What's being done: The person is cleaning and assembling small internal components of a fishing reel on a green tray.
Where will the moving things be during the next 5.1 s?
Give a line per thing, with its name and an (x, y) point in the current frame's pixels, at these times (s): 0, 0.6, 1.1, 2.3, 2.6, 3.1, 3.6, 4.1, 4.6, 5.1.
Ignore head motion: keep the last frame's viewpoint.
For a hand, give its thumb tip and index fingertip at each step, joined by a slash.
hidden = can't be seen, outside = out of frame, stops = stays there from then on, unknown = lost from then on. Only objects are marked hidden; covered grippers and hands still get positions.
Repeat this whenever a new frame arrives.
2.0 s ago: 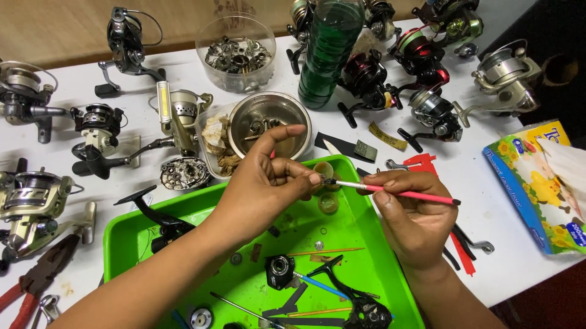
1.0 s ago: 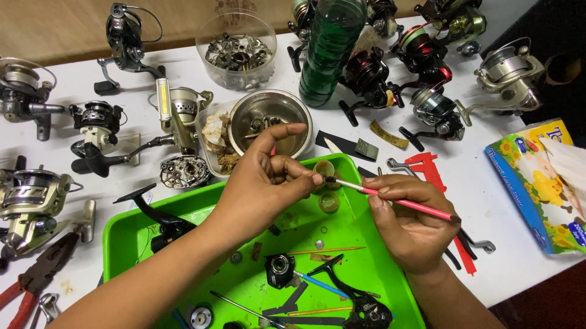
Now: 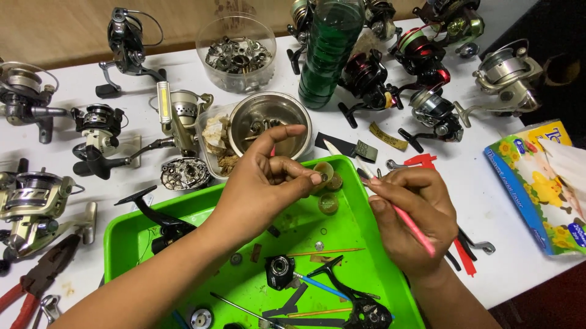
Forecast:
pink-handled brush: (396, 208) (364, 199) (366, 203) (355, 200) (352, 200) (350, 205) (359, 200) (390, 202) (364, 208) (373, 210)
small metal ball bearing: (324, 178) (341, 196) (343, 203) (306, 158) (304, 156) (307, 158) (307, 157) (309, 158) (312, 165) (314, 166)
left hand: (318, 178)/(306, 133) (333, 198)/(325, 149) (334, 204)/(330, 153) (300, 159)/(279, 110) (298, 159)/(279, 109) (300, 159)/(280, 110) (300, 159)/(279, 109) (303, 160)/(281, 108) (304, 164)/(281, 109) (306, 166)/(282, 108)
right hand: (374, 197)/(375, 180) (339, 204)/(348, 195) (345, 207)/(353, 200) (337, 204)/(336, 200) (333, 204)/(333, 201) (332, 206)/(327, 203) (342, 203)/(338, 203) (384, 210)/(376, 197) (361, 214)/(350, 203) (370, 212)/(360, 204)

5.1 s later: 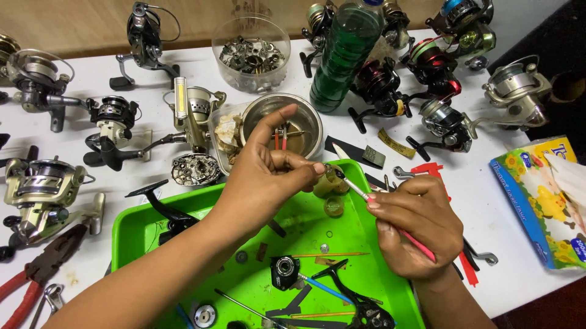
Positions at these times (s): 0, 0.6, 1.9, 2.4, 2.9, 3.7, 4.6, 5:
pink-handled brush: (385, 215) (400, 205) (413, 203) (414, 201) (411, 208) (408, 218) stops
small metal ball bearing: (328, 168) (329, 172) (335, 183) stops
left hand: (321, 167)/(299, 110) (322, 170)/(300, 115) (327, 182)/(313, 127) (329, 181)/(314, 127) (329, 182)/(315, 128) stops
right hand: (383, 216)/(372, 207) (390, 215)/(386, 193) (393, 204)/(395, 192) (393, 199)/(394, 190) (388, 204)/(385, 196) (383, 209)/(381, 204) stops

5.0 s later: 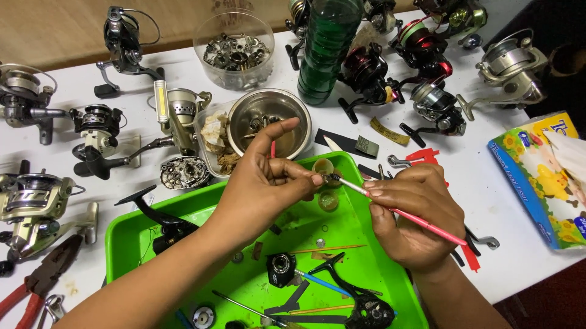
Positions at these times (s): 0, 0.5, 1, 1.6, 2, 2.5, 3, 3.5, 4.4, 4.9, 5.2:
pink-handled brush: (396, 210) (395, 212) (397, 215) (398, 216) (394, 219) (398, 215) (397, 214) (398, 211) (402, 213) (400, 221) (371, 199)
small metal ball bearing: (326, 178) (326, 181) (328, 182) (328, 183) (327, 182) (326, 180) (326, 181) (325, 180) (326, 182) (326, 179) (333, 189)
left hand: (319, 178)/(300, 124) (317, 181)/(301, 126) (321, 182)/(303, 125) (321, 182)/(303, 125) (319, 178)/(301, 124) (318, 179)/(299, 125) (317, 180)/(299, 127) (316, 179)/(299, 127) (319, 181)/(299, 126) (318, 179)/(300, 126) (326, 190)/(312, 136)
right hand: (374, 199)/(371, 195) (372, 200)/(370, 198) (375, 202)/(372, 200) (375, 203)/(373, 203) (371, 207)/(368, 206) (377, 203)/(373, 199) (375, 202)/(372, 200) (375, 202)/(374, 198) (379, 200)/(377, 199) (377, 206)/(376, 205) (339, 202)/(354, 194)

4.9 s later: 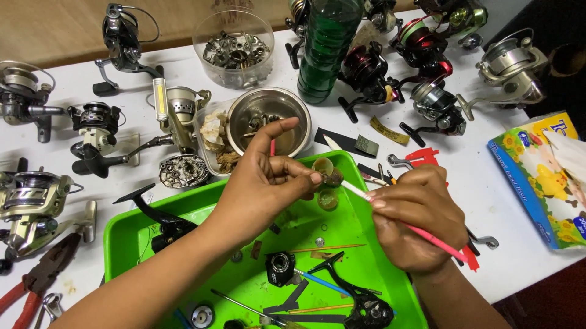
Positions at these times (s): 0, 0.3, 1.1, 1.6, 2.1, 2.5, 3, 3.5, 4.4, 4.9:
pink-handled brush: (399, 219) (372, 198) (370, 205) (418, 179) (359, 235) (358, 237) (357, 235) (354, 240) (343, 237) (343, 237)
small metal ball bearing: (325, 178) (332, 187) (340, 199) (315, 171) (290, 141) (288, 140) (291, 141) (290, 141) (289, 140) (276, 137)
left hand: (318, 178)/(299, 125) (325, 188)/(311, 134) (330, 199)/(322, 143) (308, 175)/(287, 106) (284, 142)/(255, 81) (283, 142)/(254, 78) (286, 144)/(255, 79) (284, 142)/(255, 80) (282, 143)/(257, 83) (276, 138)/(245, 73)
right hand: (376, 205)/(375, 204) (338, 201)/(354, 193) (342, 202)/(350, 198) (398, 180)/(404, 169) (360, 242)/(349, 229) (360, 242)/(349, 229) (355, 245)/(350, 227) (342, 273)/(343, 233) (358, 292)/(349, 227) (272, 139)/(275, 134)

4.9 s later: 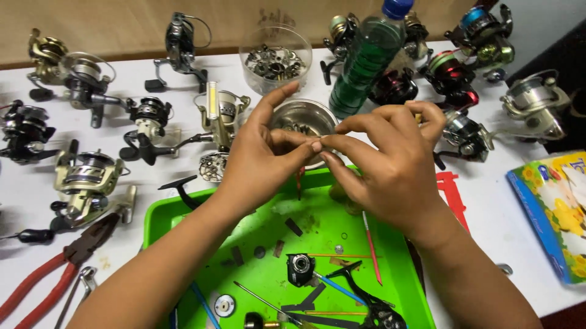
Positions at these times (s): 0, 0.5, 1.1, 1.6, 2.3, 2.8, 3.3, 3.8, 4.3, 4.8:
small metal ball bearing: (321, 143) (326, 140) (339, 136) (339, 137) (337, 141) (332, 148) (333, 149) (333, 151) (332, 149) (318, 141)
left hand: (320, 145)/(299, 85) (321, 139)/(304, 82) (324, 140)/(337, 138) (324, 143)/(337, 139) (327, 149)/(332, 143) (326, 150)/(326, 151) (327, 150)/(328, 145) (329, 148)/(329, 154) (328, 152)/(333, 151) (312, 146)/(315, 151)
right hand: (320, 145)/(323, 141) (326, 138)/(330, 137) (336, 138)/(343, 131) (336, 138)/(344, 134) (332, 144)/(342, 144) (325, 146)/(335, 147) (326, 146)/(336, 151) (325, 150)/(333, 146) (324, 143)/(334, 149) (314, 133)/(325, 133)

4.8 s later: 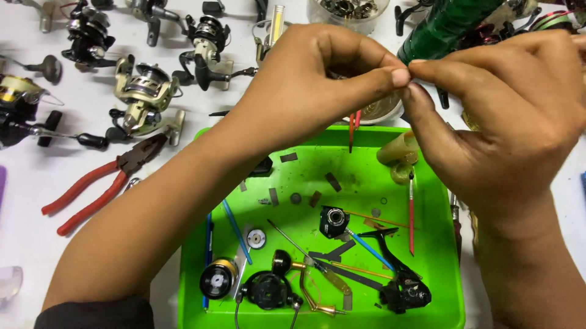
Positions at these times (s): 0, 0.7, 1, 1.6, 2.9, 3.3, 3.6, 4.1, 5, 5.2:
small metal ball bearing: (408, 75) (309, 151) (305, 162) (317, 167) (254, 163) (254, 163) (264, 166) (322, 176) (342, 168) (350, 161)
black reel body with brass gear shaft: (260, 165) (260, 165) (260, 165) (260, 165) (246, 162) (247, 162) (255, 165) (316, 173) (325, 170) (326, 171)
left hand: (406, 76)/(402, 86) (296, 154)/(310, 159) (291, 177)/(302, 165) (298, 184)/(308, 175) (239, 187)/(240, 153) (241, 177)/(245, 147) (252, 181)/(253, 148) (314, 199)/(317, 127) stops
right hand: (403, 66)/(416, 68) (300, 154)/(317, 149) (301, 166)/(313, 160) (310, 176)/(320, 166) (258, 168)/(251, 156) (258, 169)/(250, 159) (271, 169)/(263, 160) (326, 181)/(328, 172) (341, 178)/(341, 165) (354, 172)/(347, 157)

